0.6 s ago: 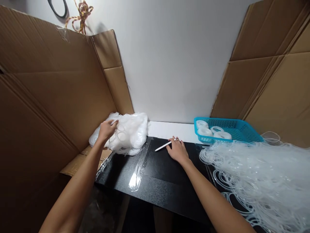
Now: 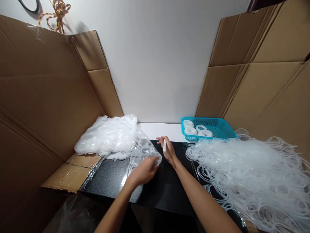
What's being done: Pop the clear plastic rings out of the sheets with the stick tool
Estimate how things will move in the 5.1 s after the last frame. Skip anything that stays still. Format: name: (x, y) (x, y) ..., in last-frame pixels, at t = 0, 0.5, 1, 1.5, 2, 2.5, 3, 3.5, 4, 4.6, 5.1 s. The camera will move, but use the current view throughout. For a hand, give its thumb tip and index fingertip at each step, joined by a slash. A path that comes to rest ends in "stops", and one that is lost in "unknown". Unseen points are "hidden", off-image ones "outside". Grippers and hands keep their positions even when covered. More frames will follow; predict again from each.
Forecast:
white stick tool: (165, 145) (155, 161) (181, 151) (158, 148) (165, 145) (180, 122) (179, 183) (200, 164) (199, 165) (196, 176) (202, 169)
clear plastic sheet of rings: (144, 154) (157, 182) (150, 174) (149, 175) (148, 168) (153, 147) (154, 150) (158, 150) stops
left hand: (160, 167)/(164, 163) (137, 163)/(139, 161) (130, 159)/(129, 162) (132, 153)/(131, 149) unknown
right hand: (161, 138)/(158, 140) (149, 159)/(150, 152) (172, 143)/(176, 146) (158, 145)/(158, 139) (164, 141)/(164, 138) (178, 115)/(178, 116) (174, 168)/(172, 159) (184, 166)/(182, 166) (185, 168)/(182, 170) (184, 165)/(179, 162) (185, 169)/(181, 169)

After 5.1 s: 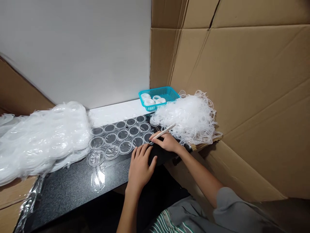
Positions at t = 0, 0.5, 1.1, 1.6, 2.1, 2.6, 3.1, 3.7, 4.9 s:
white stick tool: (164, 132) (163, 133) (159, 133) (157, 112) (145, 131) (148, 129) (147, 132) (148, 132) (140, 126)
left hand: (155, 156)/(155, 147) (155, 156)/(155, 146) (155, 156)/(154, 148) (155, 158)/(154, 149) (141, 157)/(143, 152) (141, 153)/(139, 143) (140, 155)/(140, 149) (141, 155)/(141, 150) (140, 155)/(139, 151)
right hand: (152, 139)/(149, 141) (152, 139)/(149, 141) (151, 129)/(146, 128) (152, 112)/(148, 112) (137, 142)/(136, 145) (138, 142)/(140, 144) (139, 144)/(139, 146) (140, 145)/(138, 147) (132, 129)/(129, 130)

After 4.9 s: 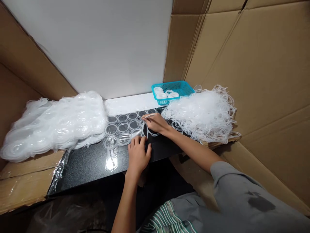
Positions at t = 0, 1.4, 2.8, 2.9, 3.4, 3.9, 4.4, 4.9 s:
white stick tool: (151, 116) (158, 109) (157, 111) (157, 110) (157, 111) (156, 111) (160, 125) (162, 128)
left hand: (149, 144)/(148, 140) (152, 129)/(151, 131) (143, 136)/(140, 137) (146, 130)/(140, 129) (148, 132)/(149, 135) (148, 142)/(148, 144) (139, 140)/(140, 139) (146, 143)/(148, 142)
right hand: (143, 119)/(140, 120) (147, 117)/(150, 124) (147, 119)/(148, 123) (147, 119)/(147, 123) (146, 120)/(147, 125) (146, 120)/(148, 126) (147, 119)/(143, 120) (156, 130)/(153, 125)

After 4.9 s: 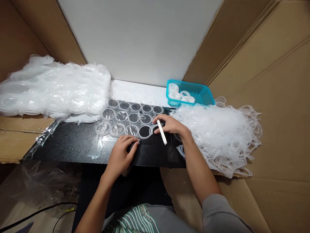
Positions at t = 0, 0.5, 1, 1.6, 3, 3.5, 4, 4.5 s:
white stick tool: (162, 132) (161, 133) (161, 111) (154, 148) hidden (159, 153) (162, 144) (144, 126)
left hand: (138, 142)/(140, 142) (136, 144)/(139, 144) (134, 145)/(137, 145) (127, 130)/(130, 129) (196, 113)/(203, 106) (161, 108)/(163, 109) (125, 143)/(129, 140) (125, 146)/(129, 143)
right hand: (154, 132)/(153, 125) (153, 130)/(154, 126) (152, 113)/(150, 115) (149, 139)/(148, 138) unknown

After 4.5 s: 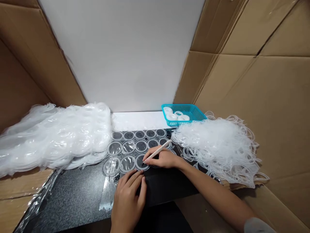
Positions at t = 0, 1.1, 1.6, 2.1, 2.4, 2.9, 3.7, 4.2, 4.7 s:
white stick tool: (157, 151) (152, 138) (143, 153) (146, 167) (143, 174) (140, 145) (129, 156) (129, 158) (129, 174)
left hand: (144, 180)/(147, 175) (145, 178)/(147, 178) (126, 184)/(129, 177) (130, 184)/(132, 175) (131, 183)/(132, 176) (124, 187)/(127, 182) (114, 191)/(116, 182) (113, 192)/(116, 183) (114, 191)/(116, 186)
right hand: (145, 163)/(143, 163) (146, 135)/(141, 133) (129, 166)/(126, 168) (131, 172)/(125, 175) (132, 161)/(125, 160) (125, 147)/(121, 147) (114, 172)/(113, 174) (114, 172)/(113, 175) (117, 166)/(112, 164)

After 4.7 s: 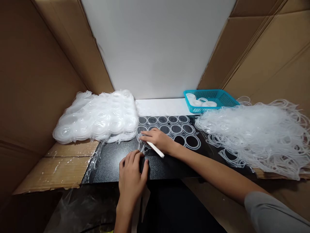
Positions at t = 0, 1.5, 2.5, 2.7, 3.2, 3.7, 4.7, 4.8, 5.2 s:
white stick tool: (155, 149) (152, 122) (151, 125) (150, 125) (150, 123) (150, 125) (162, 123) stops
left hand: (145, 159)/(145, 156) (147, 145)/(146, 139) (147, 145)/(143, 137) (147, 146)/(144, 138) (148, 146)/(145, 137) (148, 146)/(146, 138) (148, 144)/(148, 139) (153, 142)/(153, 137) (158, 143)/(157, 137)
right hand: (144, 142)/(140, 140) (142, 131)/(142, 132) unknown

